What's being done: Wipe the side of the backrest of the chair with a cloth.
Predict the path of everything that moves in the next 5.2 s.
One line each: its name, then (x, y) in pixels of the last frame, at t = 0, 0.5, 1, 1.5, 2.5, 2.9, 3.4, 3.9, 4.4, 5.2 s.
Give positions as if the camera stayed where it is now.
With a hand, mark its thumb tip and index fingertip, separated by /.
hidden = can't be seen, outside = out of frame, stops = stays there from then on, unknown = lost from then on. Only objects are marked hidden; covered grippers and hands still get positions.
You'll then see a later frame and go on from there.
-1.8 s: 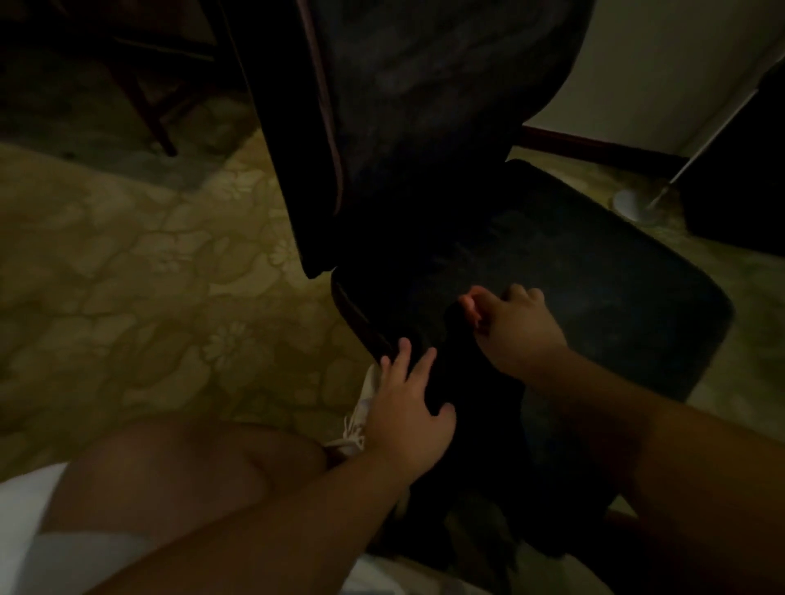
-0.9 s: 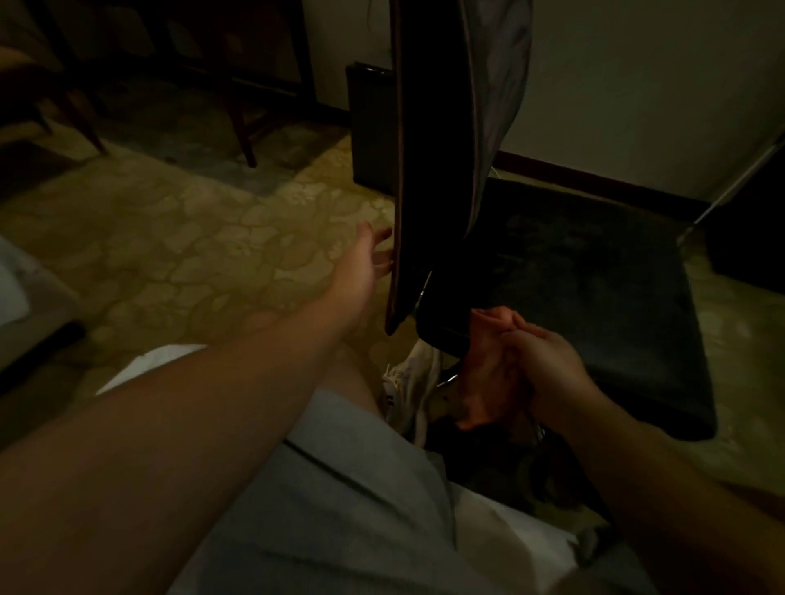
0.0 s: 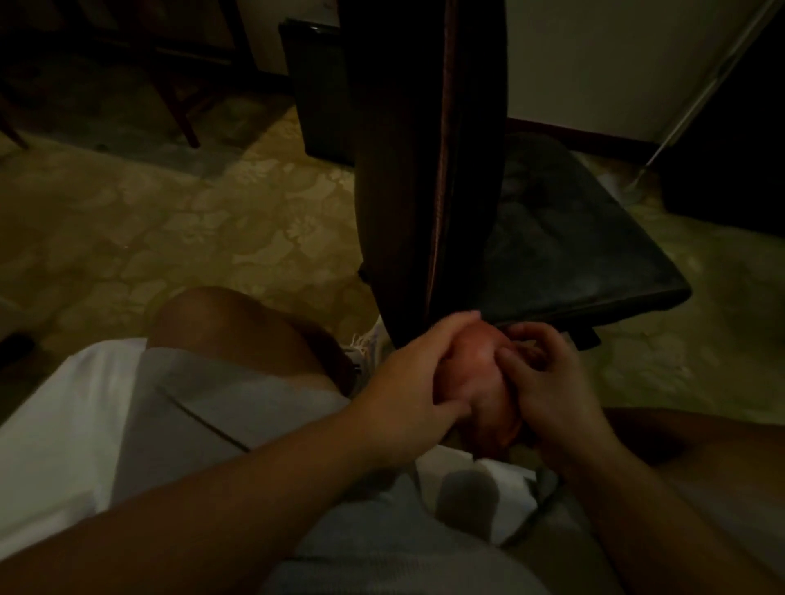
dark swivel office chair: (460, 202) (460, 202) (460, 202) (468, 215) (473, 217) (476, 222) (472, 217) (469, 205) (472, 204) (469, 152)
orange-red cloth: (478, 380) (475, 390) (485, 405) (466, 397) (439, 401) (450, 405) (447, 396) (453, 387) (465, 361) (470, 332)
left hand: (472, 406)/(478, 316) (468, 386)/(464, 361) (485, 376)/(459, 371) (430, 322)/(422, 289) (444, 294)/(416, 284) (451, 300)/(432, 295) (436, 293)/(411, 285) (447, 294)/(414, 289) (422, 243)/(436, 259) (393, 137)/(428, 158)
right hand: (500, 347)/(504, 326) (457, 433)/(453, 357) (474, 411)/(440, 373) (459, 397)/(461, 404) (443, 398)/(438, 391) (456, 398)/(445, 400) (450, 385)/(436, 388) (451, 374)/(442, 382) (463, 343)/(450, 344) (466, 310)/(454, 315)

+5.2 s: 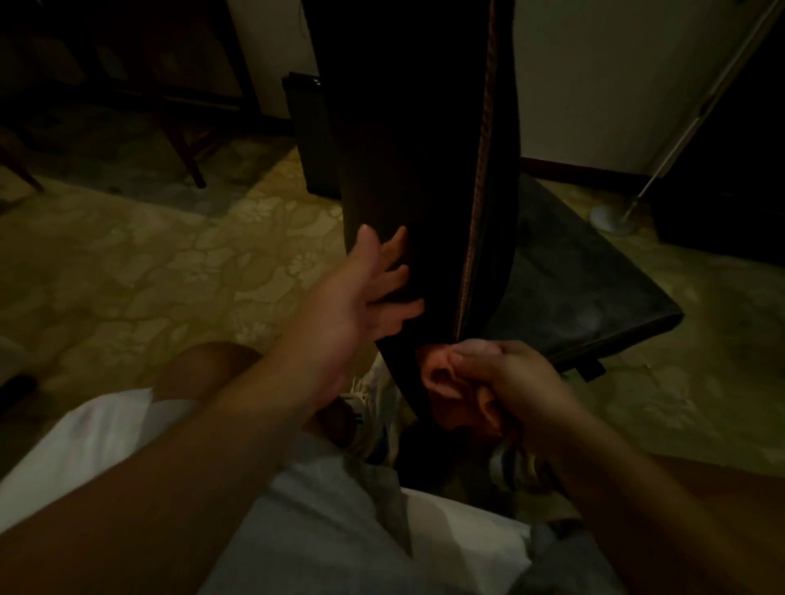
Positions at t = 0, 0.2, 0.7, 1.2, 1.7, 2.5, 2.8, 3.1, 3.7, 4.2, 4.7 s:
dark swivel office chair: (448, 227) (452, 227) (463, 211) (472, 205) (496, 153) (569, 94) (553, 108) (555, 113) (640, 52) outside (668, 87)
orange-red cloth: (459, 389) (460, 403) (513, 359) (530, 333) (575, 336) outside outside outside outside hidden hidden
left hand: (374, 223)/(411, 229) (387, 221)/(417, 231) (428, 266)/(454, 241) (442, 168)/(475, 171) (482, 196)/(491, 176) outside/(615, 46) outside outside unknown
right hand: (455, 365)/(442, 372) (454, 375)/(441, 387) (511, 322)/(492, 330) (518, 299)/(490, 302) (553, 282)/(521, 301) outside outside/(775, 2) outside outside unknown

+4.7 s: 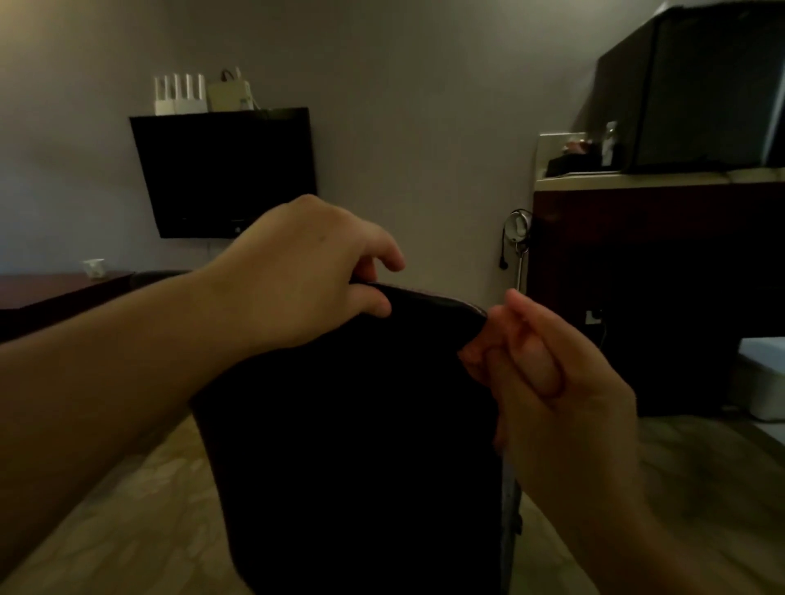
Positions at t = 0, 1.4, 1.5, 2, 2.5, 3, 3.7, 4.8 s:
dark swivel office chair: (380, 466) (458, 440) (460, 443) (465, 439) (476, 441) (453, 433) (457, 427) (438, 425)
orange-red cloth: (509, 356) (616, 309) (615, 305) (606, 283) (608, 278) (616, 266) (594, 261) (577, 260)
left hand: (396, 304)/(408, 259) (539, 282)/(514, 272) (544, 278)/(519, 268) (553, 279)/(527, 263) (568, 272)/(541, 267) (511, 298)/(490, 267) (525, 293)/(500, 267) (500, 289)/(480, 267)
right hand: (493, 344)/(507, 298) (590, 299)/(595, 275) (573, 294)/(594, 298) (593, 297)/(587, 289) (596, 289)/(589, 277) (609, 281)/(604, 259) (582, 279)/(580, 255) (567, 276)/(563, 250)

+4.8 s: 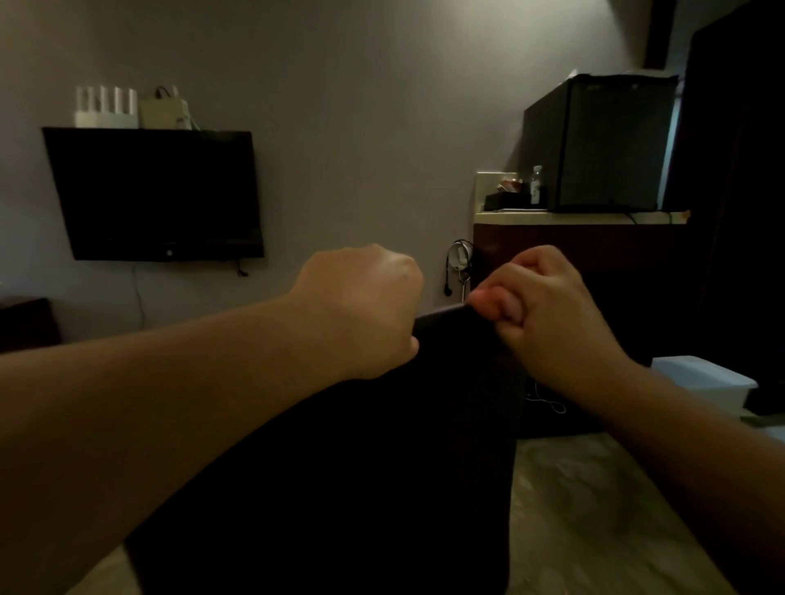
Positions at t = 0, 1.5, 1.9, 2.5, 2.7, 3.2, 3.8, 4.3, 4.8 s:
dark swivel office chair: (356, 485) (346, 516) (340, 509) (380, 521) (398, 513) (425, 525) (446, 522) (465, 500) (464, 498)
orange-red cloth: (495, 304) (463, 323) (480, 318) (521, 306) (526, 338) (543, 319) (538, 382) (558, 371) (576, 357)
left hand: (421, 336)/(403, 312) (412, 365)/(387, 343) (392, 291)/(408, 352) (436, 311)/(467, 353) (454, 308)/(482, 366) (483, 302)/(508, 354) (508, 289)/(521, 320) (539, 280)/(550, 327) (553, 281)/(539, 313)
right hand: (488, 320)/(483, 295) (461, 333)/(448, 317) (480, 326)/(468, 310) (514, 313)/(505, 299) (510, 351)/(502, 334) (529, 331)/(524, 317) (559, 385)/(535, 384) (574, 376)/(548, 365) (565, 374)/(564, 347)

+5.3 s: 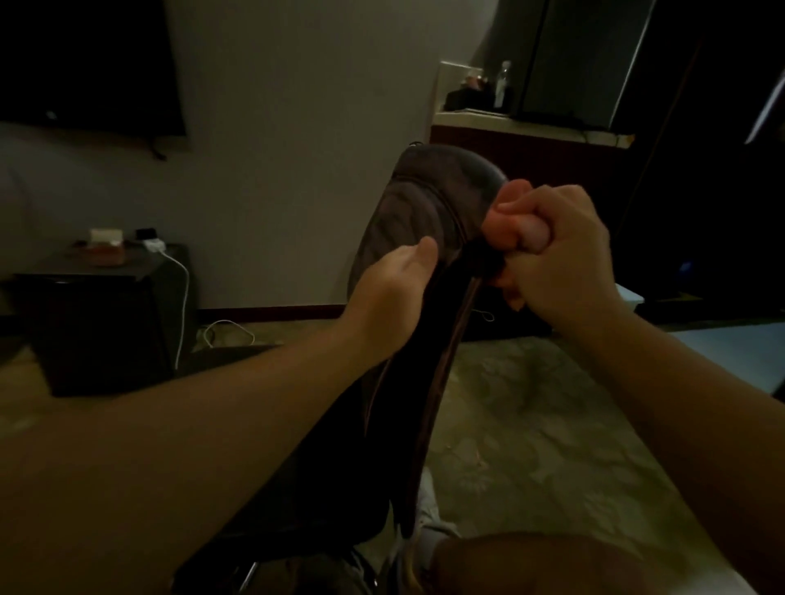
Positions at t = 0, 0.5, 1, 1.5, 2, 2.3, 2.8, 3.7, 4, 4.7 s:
dark swivel office chair: (405, 374) (393, 415) (351, 417) (350, 421) (354, 419) stops
orange-red cloth: (513, 228) (449, 536) outside outside outside outside outside (376, 585) (375, 590) (395, 566)
left hand: (434, 235)/(444, 272) (382, 404)/(393, 390) (358, 445)/(380, 429) (347, 536)/(374, 486) (357, 542)/(379, 483) (354, 546)/(377, 490) (344, 552)/(385, 488) (347, 554)/(385, 490) (352, 545)/(380, 491) (381, 508)/(394, 526)
right hand: (508, 250)/(510, 214) (442, 513)/(436, 521) (370, 585)/outside (380, 589)/(373, 589) (397, 575)/(382, 574) (389, 579)/(382, 565) (379, 591)/(367, 579) (368, 541)/(358, 554) (369, 554)/(362, 569) (381, 518)/(374, 522)

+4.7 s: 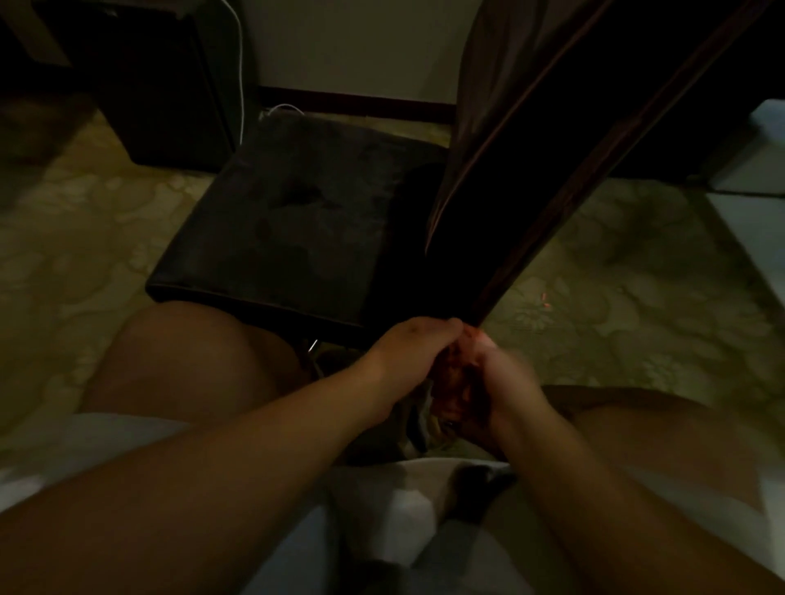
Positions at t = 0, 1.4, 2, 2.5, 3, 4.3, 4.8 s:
dark swivel office chair: (442, 215) (489, 124) (530, 61) outside (572, 53) (388, 153) (327, 159)
orange-red cloth: (460, 378) (587, 252) (627, 199) (693, 136) (620, 204) (436, 282) (420, 282)
left hand: (456, 322)/(467, 342) (561, 143)/(545, 200) (604, 83)/(598, 159) outside/(649, 79) (619, 74)/(579, 154) (361, 350)/(342, 314) (335, 313)/(321, 293)
right hand: (451, 331)/(442, 332) (585, 159)/(535, 169) (625, 78)/(564, 77) outside (629, 100)/(608, 70) (452, 228)/(431, 248) (410, 253)/(417, 242)

